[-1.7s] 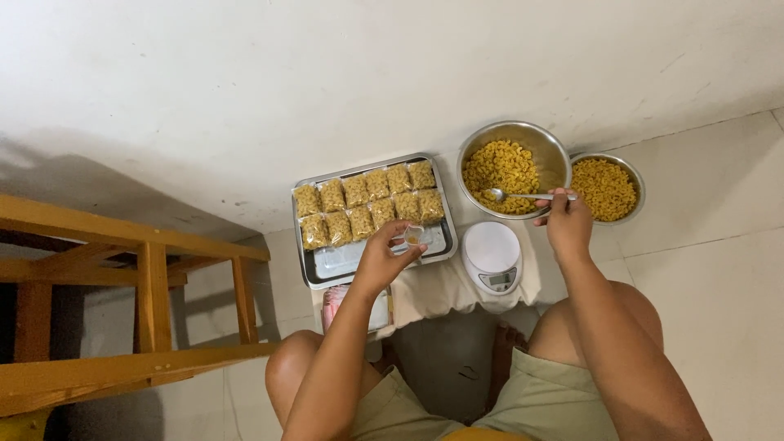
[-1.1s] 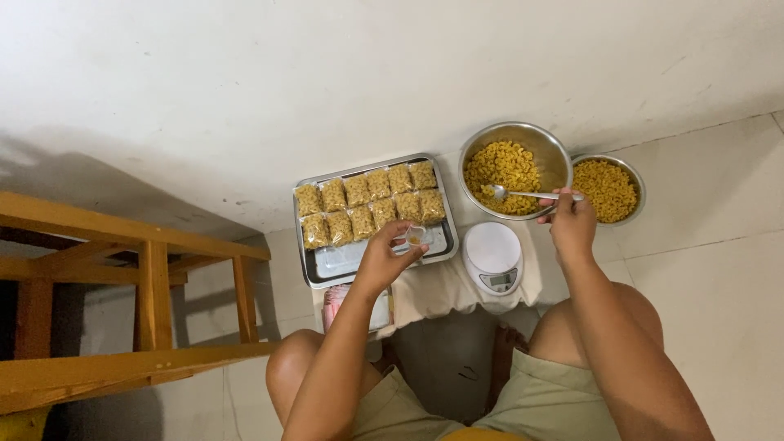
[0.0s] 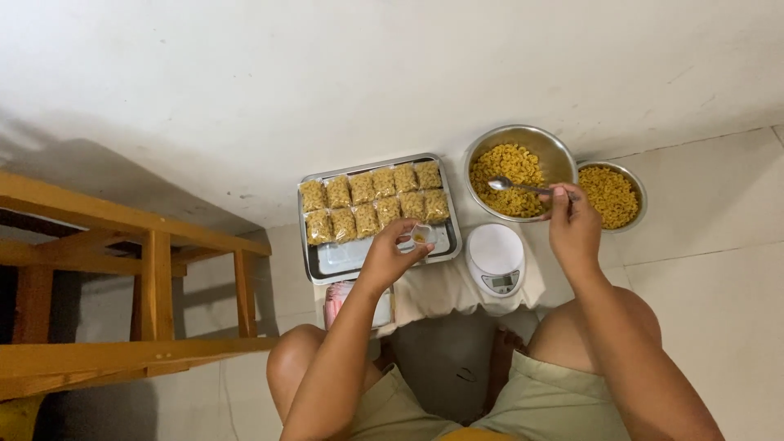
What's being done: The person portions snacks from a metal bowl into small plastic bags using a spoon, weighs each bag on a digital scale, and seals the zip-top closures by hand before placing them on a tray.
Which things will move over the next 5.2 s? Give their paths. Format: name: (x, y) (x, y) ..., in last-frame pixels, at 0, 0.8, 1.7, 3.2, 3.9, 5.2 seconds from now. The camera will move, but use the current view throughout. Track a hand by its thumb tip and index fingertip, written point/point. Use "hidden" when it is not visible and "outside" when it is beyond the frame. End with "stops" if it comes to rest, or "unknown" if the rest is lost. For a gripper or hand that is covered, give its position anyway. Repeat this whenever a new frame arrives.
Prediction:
metal spoon: (529, 189) (529, 197) (529, 198) (510, 190) (523, 196) (510, 197)
right hand: (564, 190)/(554, 188) (563, 195)/(551, 195) (564, 195)/(552, 197) (543, 197)/(534, 194) (556, 195)/(546, 195) (554, 196)/(540, 195)

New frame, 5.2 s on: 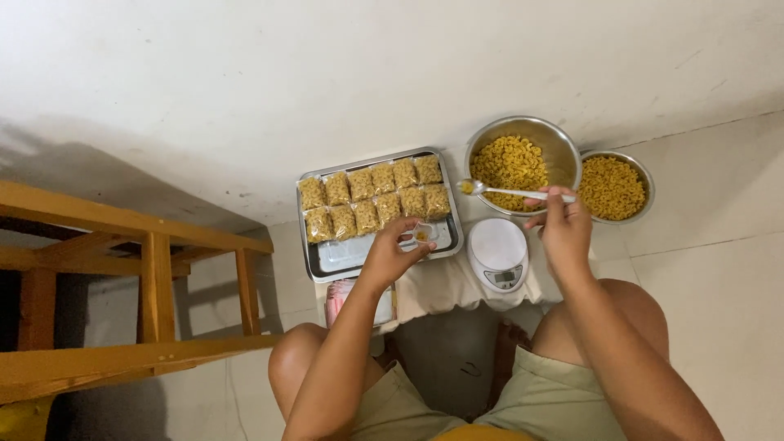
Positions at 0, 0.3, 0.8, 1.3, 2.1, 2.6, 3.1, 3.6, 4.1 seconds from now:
metal spoon: (512, 192) (463, 222) (531, 189) (529, 190) (532, 189) (490, 205) (518, 184) (528, 188) (527, 189)
right hand: (558, 191)/(543, 190) (494, 226)/(486, 225) (563, 189)/(552, 188) (565, 189)/(552, 189) (571, 188)/(558, 187) (532, 202)/(518, 203) (549, 191)/(538, 186) (558, 187)/(548, 187) (563, 190)/(551, 189)

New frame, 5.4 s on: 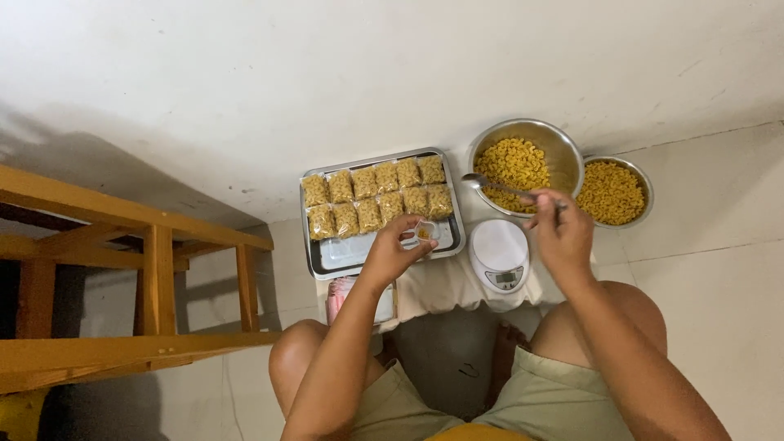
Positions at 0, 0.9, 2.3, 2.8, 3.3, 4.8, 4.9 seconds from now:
metal spoon: (510, 190) (527, 194) (487, 206) (525, 183) (523, 190) (469, 220) (467, 221)
right hand: (546, 196)/(534, 193) (559, 194)/(549, 193) (527, 205)/(513, 206) (561, 190)/(548, 184) (554, 191)/(543, 190) (504, 224)/(494, 223) (501, 232)/(493, 229)

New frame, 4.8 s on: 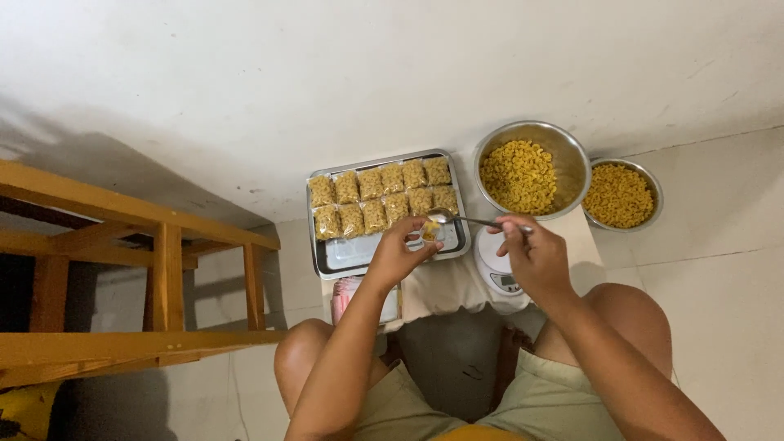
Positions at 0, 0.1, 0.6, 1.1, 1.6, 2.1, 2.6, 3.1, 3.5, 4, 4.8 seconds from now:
metal spoon: (474, 220) (472, 222) (543, 186) (537, 194) (537, 196) (536, 198) (536, 199) (538, 197) (541, 191) (477, 218) (532, 192)
small clear zip-top bag: (429, 233) (428, 234) (412, 217) (405, 213) (418, 220) (420, 223) stops
left hand: (439, 248)/(428, 224) (442, 246)/(430, 221) (416, 219)/(407, 198) (420, 224)/(403, 204) (433, 233)/(418, 212) (433, 234)/(418, 214) (434, 236)/(421, 215) (433, 236)/(421, 216) (437, 239)/(423, 217) (441, 242)/(427, 218) (436, 236)/(422, 219)
right hand: (508, 225)/(499, 224) (505, 232)/(498, 229) (583, 190)/(568, 186) (565, 190)/(555, 191) (570, 193)/(558, 193) (570, 195)/(559, 196) (574, 195)/(561, 196) (573, 196)/(558, 196) (579, 194)/(564, 193) (512, 219)/(500, 220) (563, 187)/(556, 190)

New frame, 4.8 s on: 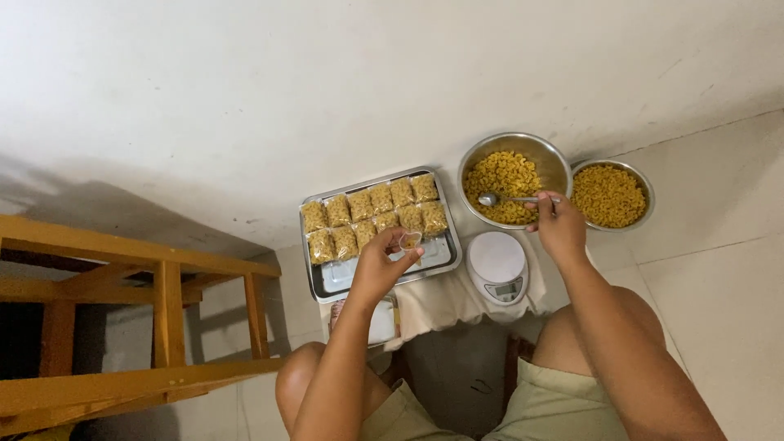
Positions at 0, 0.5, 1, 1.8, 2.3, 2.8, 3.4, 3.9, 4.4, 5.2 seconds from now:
metal spoon: (514, 200) (512, 201) (521, 200) (520, 200) (523, 196) (517, 204) (523, 200) (488, 207) (489, 202) (515, 200)
right hand: (543, 193)/(538, 196) (539, 196)/(531, 198) (547, 195)/(539, 197) (552, 195)/(541, 198) (556, 194)/(543, 194) (547, 197)/(535, 200) (558, 196)/(544, 199) (529, 202)/(515, 201) (529, 205)/(514, 203) (537, 196)/(528, 199)

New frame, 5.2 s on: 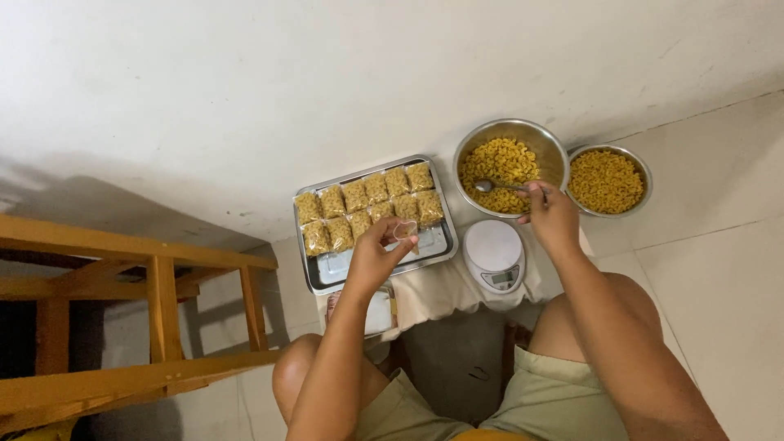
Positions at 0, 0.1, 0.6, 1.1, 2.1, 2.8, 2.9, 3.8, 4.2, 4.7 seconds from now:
metal spoon: (511, 187) (510, 189) (514, 188) (492, 195) (511, 200) stops
small clear zip-top bag: (405, 234) (406, 234) (407, 233) (414, 236) (416, 240) (454, 267) (459, 271) (492, 251) stops
left hand: (418, 240)/(407, 222) (418, 241)/(406, 222) (420, 242)/(408, 225) (426, 247)/(415, 224) (426, 251)/(416, 228) (457, 259)/(447, 249) (450, 257)/(448, 251) (405, 278)/(401, 263) (408, 275)/(405, 259) (410, 277)/(407, 260)
right hand: (534, 183)/(525, 187) (535, 184)/(526, 187) (551, 185)/(536, 187) (530, 190)/(514, 192) (525, 219)/(516, 212) (463, 267)/(457, 252) (469, 269)/(461, 253) (490, 232)/(487, 231) (504, 233)/(491, 221) (522, 228)/(515, 224)

